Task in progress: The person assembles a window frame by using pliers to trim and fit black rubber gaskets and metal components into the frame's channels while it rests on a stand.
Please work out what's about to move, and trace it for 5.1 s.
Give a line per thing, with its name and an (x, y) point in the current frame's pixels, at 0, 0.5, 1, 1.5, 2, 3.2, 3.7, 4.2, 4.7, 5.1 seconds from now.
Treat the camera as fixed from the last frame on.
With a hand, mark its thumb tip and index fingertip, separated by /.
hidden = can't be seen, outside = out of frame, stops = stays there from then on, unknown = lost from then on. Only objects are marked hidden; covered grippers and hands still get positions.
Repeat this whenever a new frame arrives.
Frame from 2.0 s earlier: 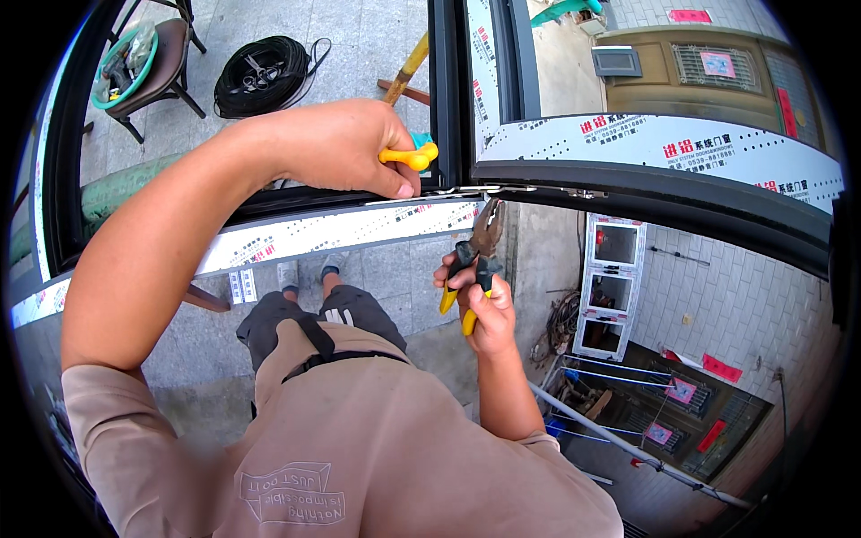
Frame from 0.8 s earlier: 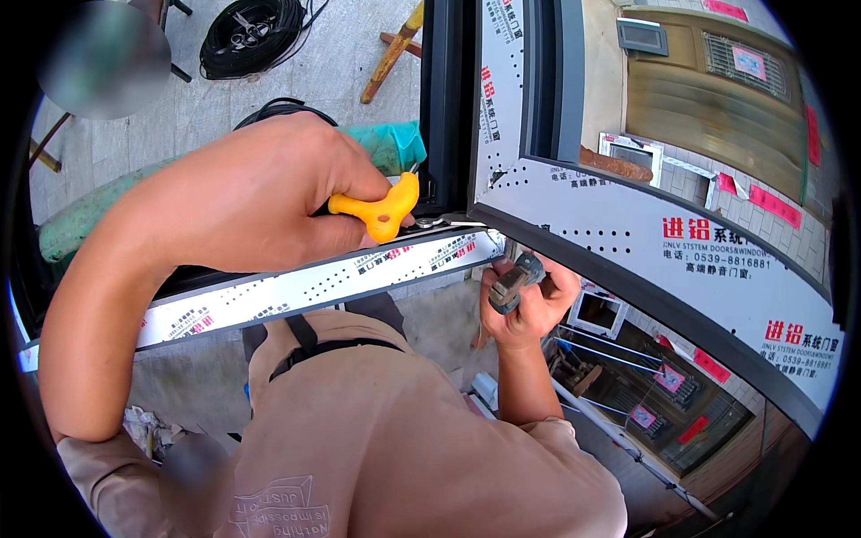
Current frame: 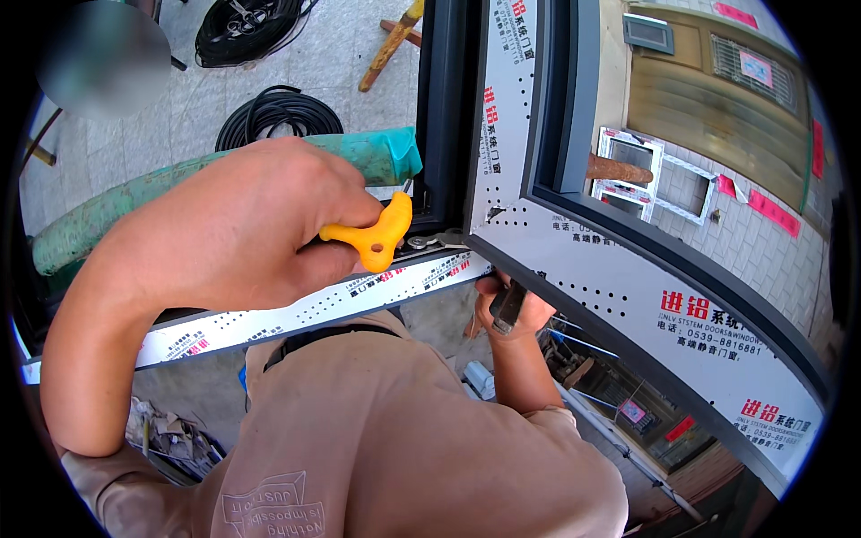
yellow T-handle hex key: (377, 234) (377, 222) (380, 220) (384, 228) (384, 229) (374, 206) (380, 199) (392, 195) (401, 188) (413, 180)
pliers with yellow and black handles: (509, 304) (512, 298) (514, 293) (515, 291) (519, 286) (526, 278) (528, 276) (536, 270) (539, 260) (541, 253)
left hand: (328, 258)/(364, 240) (333, 255)/(362, 230) (342, 258)/(362, 230) (341, 258)/(362, 236) (339, 259)/(365, 238) (329, 248)/(358, 231) (344, 246)/(358, 222) (348, 237)/(366, 214) (354, 235)/(377, 212) (372, 218)/(384, 200)
right hand: (485, 271)/(504, 250) (483, 274)/(498, 254) (484, 269)/(496, 252) (483, 264)/(494, 250) (486, 258)/(496, 249) (478, 265)/(508, 241) (483, 263)/(507, 239) (489, 255)/(516, 235) (491, 247)/(512, 236) (501, 246)/(520, 231)

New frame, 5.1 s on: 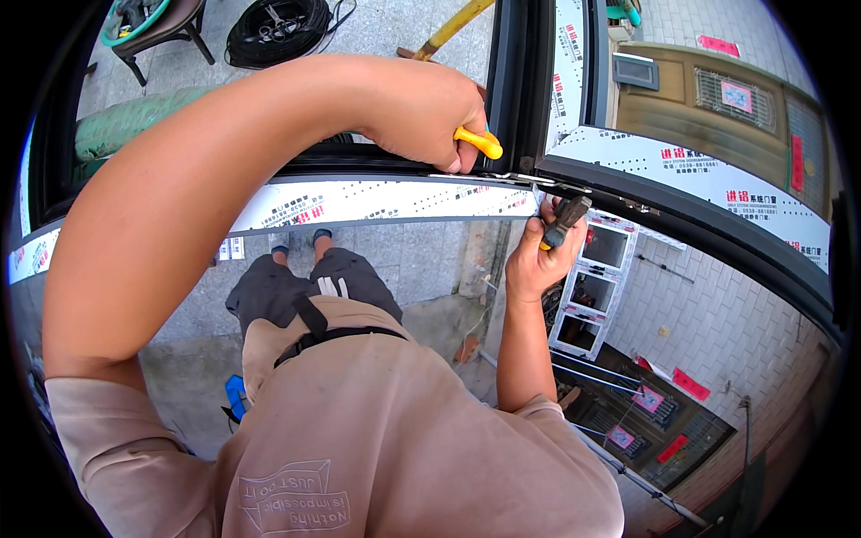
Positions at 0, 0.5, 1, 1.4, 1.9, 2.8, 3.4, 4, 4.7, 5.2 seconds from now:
yellow T-handle hex key: (480, 143) (486, 143) (484, 141) (486, 143) (485, 143) (498, 142) (502, 155) stops
left hand: (447, 167)/(452, 160) (455, 164)/(453, 157) (451, 164)/(451, 159) (455, 163)/(455, 156) (452, 163)/(454, 158) (461, 163)/(477, 151) (484, 186)/(482, 154) (466, 206)/(464, 160) stops

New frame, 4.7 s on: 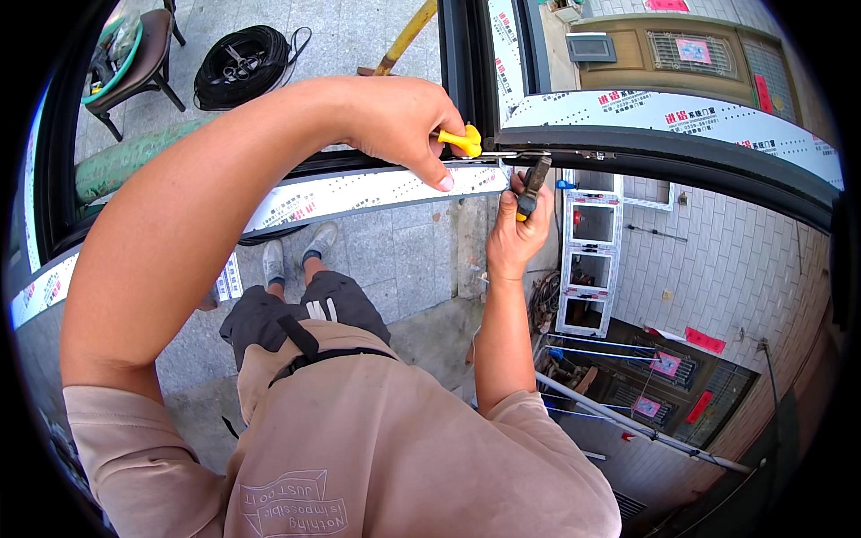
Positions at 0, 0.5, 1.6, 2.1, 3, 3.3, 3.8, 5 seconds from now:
yellow T-handle hex key: (464, 141) (463, 141) (439, 141) (424, 155) (430, 161) (446, 96) (443, 48) (424, 130)
pliers with yellow and black handles: (531, 190) (530, 190) (520, 202) (531, 212) (555, 245) (551, 249) (544, 233) (538, 224)
left hand: (442, 190)/(427, 153) (442, 192)/(430, 152) (407, 178)/(418, 157) (385, 174)/(405, 155) (391, 170)/(408, 153) (432, 116)/(424, 114) (450, 72)/(441, 84) (400, 171)/(395, 144)
right hand: (504, 189)/(516, 181) (503, 189)/(516, 182) (492, 195)/(504, 187) (494, 205)/(505, 192) (494, 242)/(502, 221) (492, 243)/(497, 215) (493, 227)/(501, 205) (493, 223)/(502, 201)

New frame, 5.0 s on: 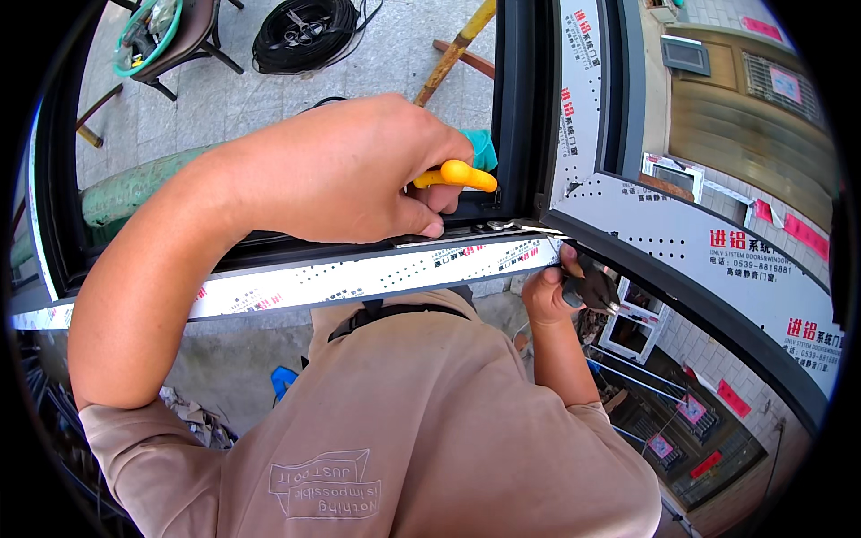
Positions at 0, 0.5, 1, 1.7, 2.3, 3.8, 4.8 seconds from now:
yellow T-handle hex key: (455, 175) (451, 175) (448, 177) (444, 205) (448, 203) (485, 143) (448, 161)
pliers with yellow and black handles: (589, 286) (591, 285) (586, 283) (596, 326) (594, 312) (502, 303) (477, 300)
left hand: (417, 225)/(411, 193) (417, 226)/(409, 193) (412, 226)/(403, 194) (392, 233)/(414, 200) (395, 231)/(405, 201) (448, 215)/(489, 171) (399, 240)/(449, 160)
right hand: (538, 274)/(555, 247) (538, 273)/(557, 244) (534, 268)/(554, 243) (529, 277)/(539, 256) (540, 275)/(550, 256) (476, 317)/(504, 313) (460, 324)/(487, 315)

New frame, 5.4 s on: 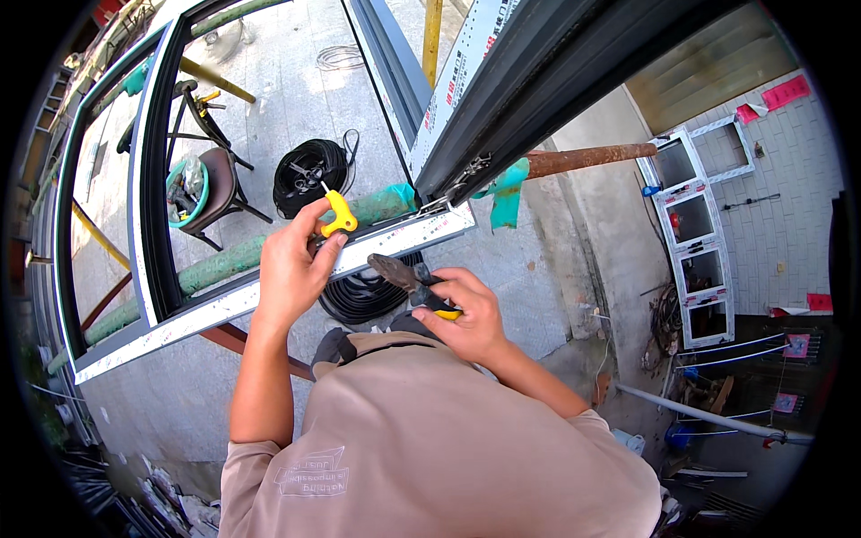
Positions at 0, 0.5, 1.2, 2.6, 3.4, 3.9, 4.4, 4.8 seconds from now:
yellow T-handle hex key: (339, 215) (353, 222) (350, 196) (400, 205) (399, 204) (398, 207) (401, 205) (405, 206)
pliers with yellow and black handles: (416, 284) (441, 280) (459, 274) (490, 258) (490, 218) stops
left hand: (341, 240)/(330, 207) (354, 233)/(348, 228) (344, 222)/(367, 206) (433, 249)/(403, 212) stops
right hand: (418, 315)/(431, 296) (440, 310)/(455, 291) (457, 302)/(472, 285) (481, 282)/(499, 260) (455, 232)/(467, 209) stops

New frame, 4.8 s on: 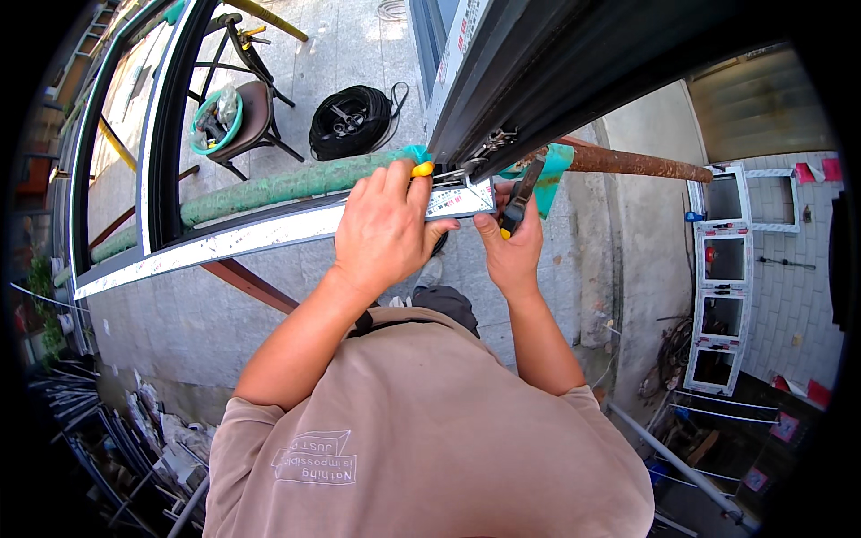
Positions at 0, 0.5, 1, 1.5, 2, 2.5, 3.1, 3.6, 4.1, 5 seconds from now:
yellow T-handle hex key: (422, 169) (424, 170) (434, 161) (441, 157) (413, 164) (322, 263) (296, 340) (312, 359) (318, 374) (309, 349)
pliers with yellow and black handles: (518, 202) (543, 214) (526, 275) (554, 299) (506, 268) (340, 312) (318, 365) (332, 380) (341, 392) (329, 372)
hinged glazed window sash: (545, 61) (545, 61) (545, 61) (545, 61) (545, 61) (545, 61) outside (303, 76) (293, 113) (326, 119)
left hand: (451, 225)/(423, 177) (454, 228)/(425, 179) (462, 219)/(434, 175) (469, 214)/(435, 182) (454, 238)/(434, 181) (327, 304)/(351, 288) (303, 348)/(319, 343) (313, 371)/(325, 363) (320, 383)/(333, 378) (308, 359)/(321, 354)
right hand: (471, 215)/(498, 189) (504, 223)/(523, 206) (513, 292)/(525, 293) (538, 303)/(544, 308) (462, 300)/(503, 250) (684, 305)/(731, 198) unknown

